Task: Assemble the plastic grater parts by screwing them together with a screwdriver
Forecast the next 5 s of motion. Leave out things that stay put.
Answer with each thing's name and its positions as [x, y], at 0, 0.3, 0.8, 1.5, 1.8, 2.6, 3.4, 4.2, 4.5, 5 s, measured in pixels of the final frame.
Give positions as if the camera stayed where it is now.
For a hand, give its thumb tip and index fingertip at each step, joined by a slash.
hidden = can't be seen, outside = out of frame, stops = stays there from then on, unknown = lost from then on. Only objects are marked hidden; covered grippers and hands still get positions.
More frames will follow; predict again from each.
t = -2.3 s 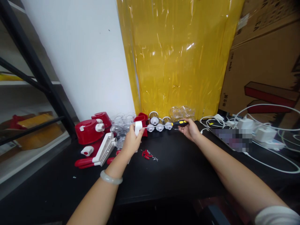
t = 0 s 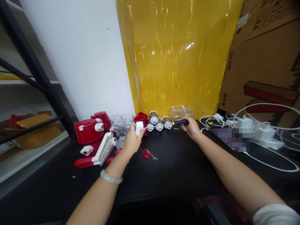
white crank handle with red grip: [139, 129] [139, 129] [139, 129] [140, 130] [140, 130] [137, 128] [136, 130] [140, 135] [138, 134] [135, 133]
left hand: [143, 129]/[139, 127] [144, 129]/[139, 127] [144, 130]/[139, 127] [142, 129]/[141, 129] [145, 131]/[141, 127] [142, 128]/[137, 120] [143, 133]/[130, 119] [146, 132]/[138, 125] [145, 132]/[135, 125] [141, 131]/[134, 126]
right hand: [184, 118]/[183, 120] [184, 118]/[182, 120] [185, 117]/[183, 120] [185, 117]/[183, 120] [185, 114]/[185, 119] [189, 114]/[190, 117] [190, 113]/[190, 117] [189, 115]/[190, 117] [191, 113]/[191, 117] [189, 113]/[189, 116]

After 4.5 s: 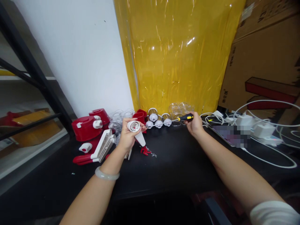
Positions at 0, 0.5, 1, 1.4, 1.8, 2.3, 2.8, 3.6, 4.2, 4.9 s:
white crank handle with red grip: [137, 131] [133, 130] [134, 131] [133, 130] [133, 130] [133, 130] [133, 130] [130, 130] [129, 130] [133, 127]
left hand: [143, 129]/[134, 121] [140, 128]/[133, 123] [140, 128]/[136, 124] [139, 127]/[135, 123] [139, 127]/[135, 123] [139, 128]/[135, 123] [138, 128]/[135, 124] [137, 128]/[133, 128] [136, 128]/[132, 127] [136, 129]/[133, 118]

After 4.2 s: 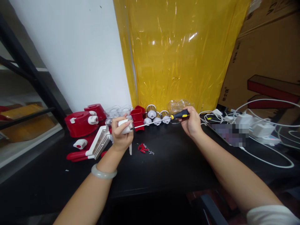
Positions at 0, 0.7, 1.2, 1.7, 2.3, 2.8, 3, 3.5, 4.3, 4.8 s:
white crank handle with red grip: [126, 128] [130, 124] [131, 125] [133, 126] stops
left hand: [133, 125]/[129, 124] [133, 126]/[130, 114] [137, 126]/[133, 114] [138, 121]/[136, 118] [139, 122]/[137, 119] stops
right hand: [187, 108]/[186, 110] [189, 108]/[187, 110] [187, 110]/[183, 112] [185, 109]/[182, 112] [184, 108]/[182, 113] [183, 109]/[184, 119] [183, 108]/[184, 119] [181, 111]/[180, 113] [180, 111]/[182, 119] [180, 113]/[179, 114]

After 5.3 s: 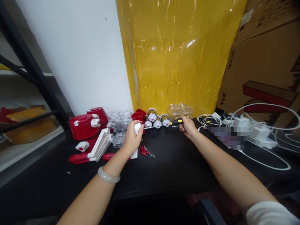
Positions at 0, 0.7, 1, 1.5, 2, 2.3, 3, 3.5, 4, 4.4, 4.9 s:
white crank handle with red grip: [137, 130] [135, 130] [136, 130] [137, 131] [137, 133] [138, 133] [138, 138] stops
right hand: [180, 114]/[181, 120] [179, 117]/[178, 117] [179, 114]/[181, 116] [181, 112]/[180, 117] [181, 115]/[179, 116] [180, 113]/[180, 117] [184, 111]/[183, 116] [183, 111]/[182, 117] [184, 110]/[182, 116] [185, 111]/[182, 116] [182, 113]/[181, 116]

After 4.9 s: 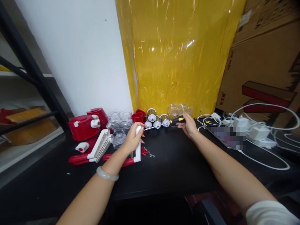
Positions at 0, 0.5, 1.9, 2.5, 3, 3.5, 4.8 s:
white crank handle with red grip: [139, 139] [139, 139] [138, 144] stops

